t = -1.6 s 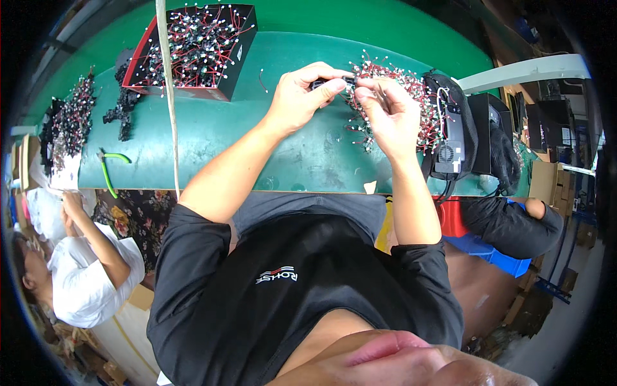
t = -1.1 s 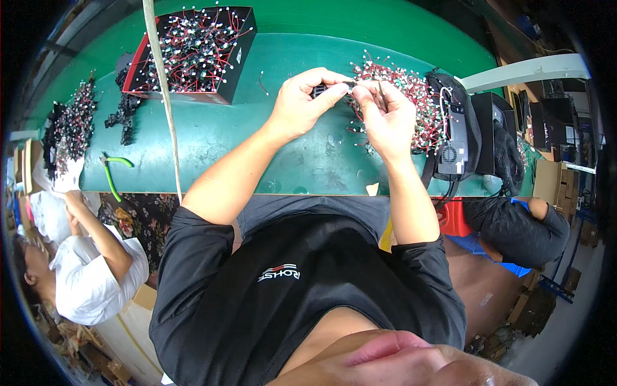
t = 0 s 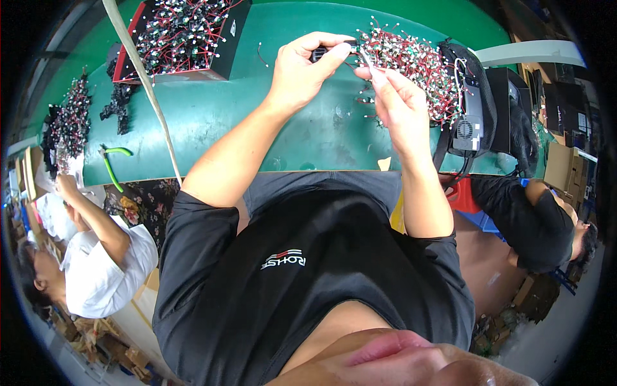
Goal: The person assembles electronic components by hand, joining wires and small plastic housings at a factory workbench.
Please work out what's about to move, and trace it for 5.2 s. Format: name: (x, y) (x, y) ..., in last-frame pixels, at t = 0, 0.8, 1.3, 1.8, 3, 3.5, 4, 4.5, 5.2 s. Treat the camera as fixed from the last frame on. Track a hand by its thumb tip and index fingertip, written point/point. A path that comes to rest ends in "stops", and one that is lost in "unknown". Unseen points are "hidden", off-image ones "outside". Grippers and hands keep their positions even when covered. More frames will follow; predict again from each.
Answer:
metal tweezers: (368, 62) (368, 64) (367, 62) (366, 54) (379, 39) (385, 39) (373, 43) (376, 38) (370, 42)
black plastic housing with wire: (330, 52) (330, 54) (334, 54) (320, 32) hidden hidden hidden hidden hidden
black plastic housing: hidden hidden hidden hidden (318, 33) (333, 47) (332, 58) (325, 47) (318, 53)
red and black wire with small board: hidden hidden hidden hidden (340, 49) (348, 50) (347, 63) (348, 56) (344, 62)
left hand: (346, 49)/(350, 41) (347, 52)/(352, 42) (349, 55)/(355, 44) (320, 31)/(327, 18) (314, 29)/(324, 20) (333, 56)/(337, 33) (336, 69)/(344, 52) (334, 56)/(340, 40) (331, 54)/(336, 40)
right hand: (375, 77)/(360, 73) (375, 77)/(357, 73) (372, 75)/(362, 71) (376, 71)/(375, 67) (347, 47)/(339, 39) (353, 48)/(352, 28) (351, 62)/(346, 37) (346, 48)/(350, 27) (342, 49)/(344, 34)

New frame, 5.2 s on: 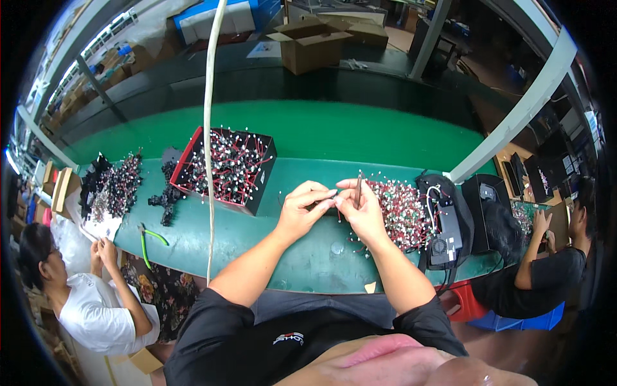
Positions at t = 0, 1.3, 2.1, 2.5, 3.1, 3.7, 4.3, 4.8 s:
metal tweezers: (358, 191) (333, 194) (341, 184) (348, 190) (333, 201) (389, 186) (364, 196) (365, 201)
black plastic housing: (320, 203) (308, 191) (304, 174) hidden hidden hidden hidden hidden
red and black wire with small board: (338, 209) (324, 197) (313, 187) hidden hidden hidden hidden hidden
black plastic housing: hidden hidden hidden hidden (308, 177) (310, 187) (312, 197) (316, 187)
red and black wire with small board: hidden hidden hidden hidden hidden (355, 186) (335, 196) (339, 194)
left hand: (329, 203)/(333, 192) (319, 188)/(322, 180) (299, 175)/(304, 165) (225, 149)/(214, 135) (302, 171)/(309, 162) (318, 184)/(329, 180) (328, 194)/(332, 189) (318, 192)/(326, 178)
right hand: (337, 199)/(339, 186) (338, 202)/(332, 206) (348, 196)/(349, 193) (356, 190)/(352, 185) (340, 198)/(338, 195) (361, 179)/(359, 177) (334, 203)/(337, 195) (342, 193)/(344, 189)

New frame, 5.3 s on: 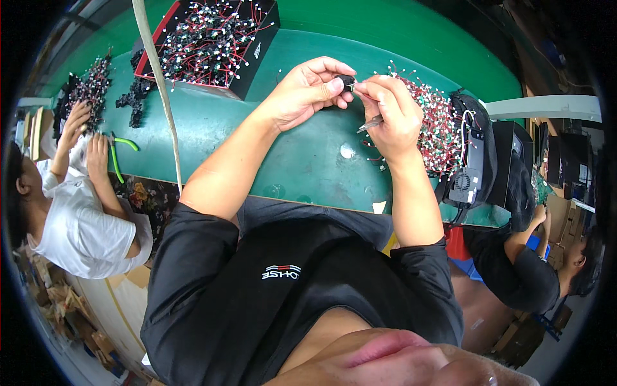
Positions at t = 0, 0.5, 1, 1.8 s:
metal tweezers: (371, 124) (370, 125) (368, 120) (378, 103)
red and black wire with small board: (358, 88) (357, 89) (353, 89) (340, 89)

